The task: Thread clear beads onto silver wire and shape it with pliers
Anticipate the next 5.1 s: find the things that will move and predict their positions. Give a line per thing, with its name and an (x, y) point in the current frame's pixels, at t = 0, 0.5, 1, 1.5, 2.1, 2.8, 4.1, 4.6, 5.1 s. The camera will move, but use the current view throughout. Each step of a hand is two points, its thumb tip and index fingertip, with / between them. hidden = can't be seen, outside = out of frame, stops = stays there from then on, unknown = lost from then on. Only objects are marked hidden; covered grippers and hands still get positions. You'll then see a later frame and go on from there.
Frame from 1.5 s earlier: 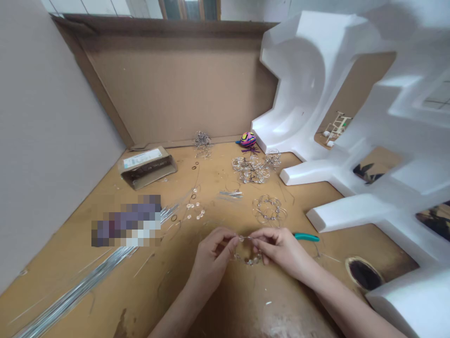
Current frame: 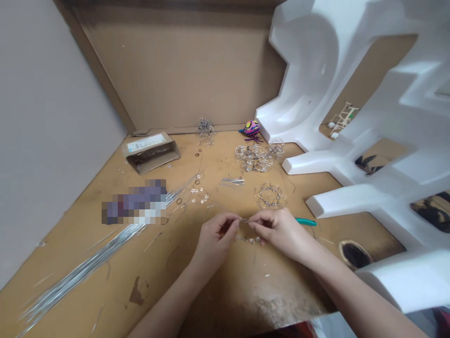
silver wire hoop with clear beads: (248, 231) (251, 236) (247, 241) (252, 243) (250, 240) (249, 238) (248, 228) (250, 230) (250, 232)
left hand: (239, 223)/(242, 224) (241, 229)/(245, 231) (242, 226)/(240, 229) (227, 213)/(232, 215) (240, 225)/(239, 231) (236, 227)/(235, 233) (234, 219)/(227, 223) (236, 228)/(231, 233) (231, 230)/(223, 242)
right hand: (253, 225)/(248, 231) (253, 229)/(246, 236) (253, 234)/(248, 236) (257, 231)/(250, 229) (254, 231)/(253, 239) (250, 230)/(249, 237) (259, 217)/(256, 221) (259, 220)/(254, 224) (257, 222)/(252, 226)

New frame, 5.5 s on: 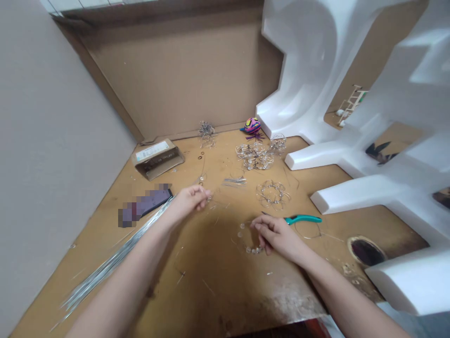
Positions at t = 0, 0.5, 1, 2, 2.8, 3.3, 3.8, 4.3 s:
silver wire hoop with clear beads: (251, 238) (249, 243) (249, 244) (247, 244) (246, 245) stops
left hand: (212, 191)/(208, 197) (231, 184)/(233, 186) (230, 190)/(232, 193) (241, 227)/(238, 229) (243, 228)/(240, 239) (245, 226)/(244, 229) (244, 223)/(242, 226) (249, 231)/(247, 233)
right hand: (255, 227)/(252, 230) (253, 230)/(249, 235) (254, 232)/(250, 236) (254, 224)/(249, 220) (257, 224)/(257, 229) (250, 231)/(251, 229) (249, 230)/(249, 227) (245, 234)/(252, 226)

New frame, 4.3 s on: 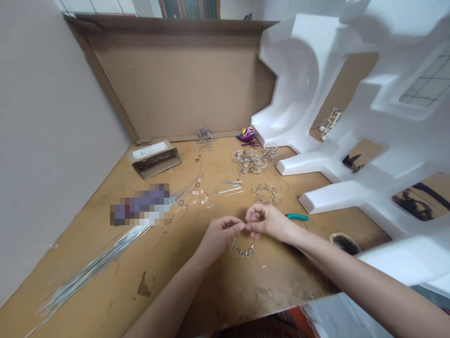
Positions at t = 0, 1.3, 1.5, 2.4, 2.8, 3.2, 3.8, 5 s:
teal-handled needle-nose pliers: (290, 219) (286, 223) (282, 221) (279, 222) (291, 228) (296, 227) (284, 220) (274, 226)
left hand: (246, 225)/(244, 229) (242, 223)/(239, 226) (242, 224)/(240, 228) (243, 226)/(239, 233) (253, 232)/(253, 238) (253, 239)/(248, 245) (242, 222)/(238, 232) (243, 224)/(238, 235)
right hand: (243, 228)/(248, 221) (288, 222)/(285, 213) (285, 219)/(280, 210) (285, 215)/(277, 210) (309, 232)/(307, 232) (316, 226)/(309, 227) (290, 219)/(281, 209) (281, 218)/(271, 214)

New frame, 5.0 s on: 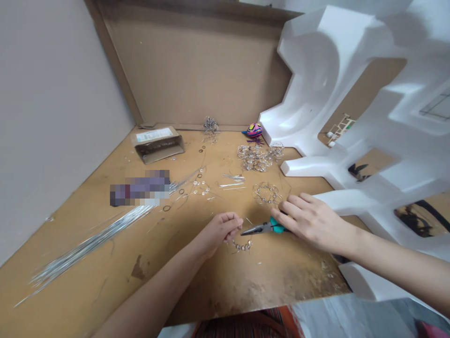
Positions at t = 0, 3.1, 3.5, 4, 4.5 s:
silver wire hoop with clear beads: (240, 238) (238, 236) (240, 234) (240, 234) (242, 228)
teal-handled needle-nose pliers: (276, 225) (270, 221) (289, 220) stops
left hand: (244, 220)/(237, 230) (240, 222)/(240, 229) (235, 215)/(236, 221) (226, 230)/(224, 233) (233, 219)/(233, 221)
right hand: (284, 217)/(273, 213) (250, 223)/(241, 215) (242, 213)/(242, 217) (243, 214)/(243, 217) (245, 216)/(242, 219)

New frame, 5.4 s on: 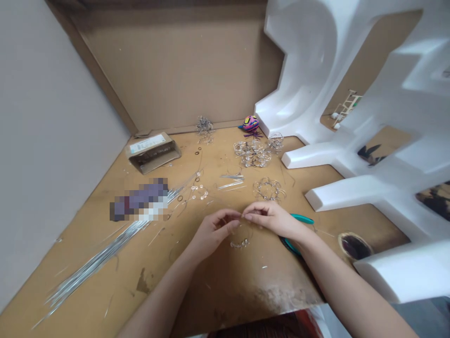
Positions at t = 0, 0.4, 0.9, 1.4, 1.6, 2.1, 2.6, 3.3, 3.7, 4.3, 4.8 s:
silver wire hoop with clear beads: (240, 233) (233, 229) (230, 223) (237, 224) (240, 222) (240, 224) (238, 221) (242, 222) (239, 223) (238, 227) (237, 235)
teal-handled needle-nose pliers: (290, 230) (290, 230) (290, 230) (290, 230) (290, 230) (290, 230) (290, 230) (290, 230) (290, 230) (284, 225) (282, 224)
left hand: (238, 222)/(241, 218) (230, 213)/(231, 217) (218, 205)/(219, 208) (226, 209)/(225, 213) (229, 212)/(229, 213) (231, 213)/(231, 218) (231, 217)/(236, 216) (231, 218)/(238, 215) (230, 214)/(232, 219) (231, 212)/(231, 219) (231, 214)/(234, 222)
right hand: (246, 218)/(243, 221) (245, 211)/(240, 217) (239, 225)/(237, 226) (243, 213)/(244, 219) (243, 211)/(241, 215) (243, 213)/(236, 217) (242, 215)/(235, 218) (244, 214)/(236, 214) (242, 216)/(234, 217) (273, 215)/(266, 205) (294, 228)/(287, 220)

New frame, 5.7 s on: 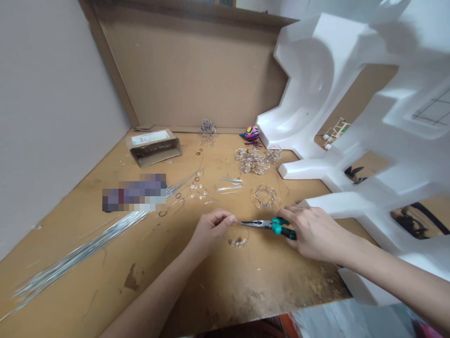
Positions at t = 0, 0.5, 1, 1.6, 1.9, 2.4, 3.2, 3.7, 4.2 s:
silver wire hoop with clear beads: (238, 235) (238, 233) (240, 224) (233, 228) (232, 227) (236, 232) (238, 235) stops
teal-handled needle-nose pliers: (276, 225) (277, 227) (283, 226) (279, 233) (283, 234) (273, 234) (271, 232) stops
left hand: (235, 218)/(237, 224) (236, 218)/(238, 224) (229, 211)/(234, 211) (225, 208)/(231, 218) (227, 210)/(229, 220) (232, 214)/(233, 225) (232, 216)/(233, 226) (232, 216)/(231, 229) (232, 216)/(231, 230)
right hand: (289, 235)/(282, 225) (289, 236)/(285, 231) (295, 236)/(289, 235) (288, 245)/(281, 243) (291, 248)/(281, 238) (283, 246)/(271, 234) (278, 243)/(275, 232) stops

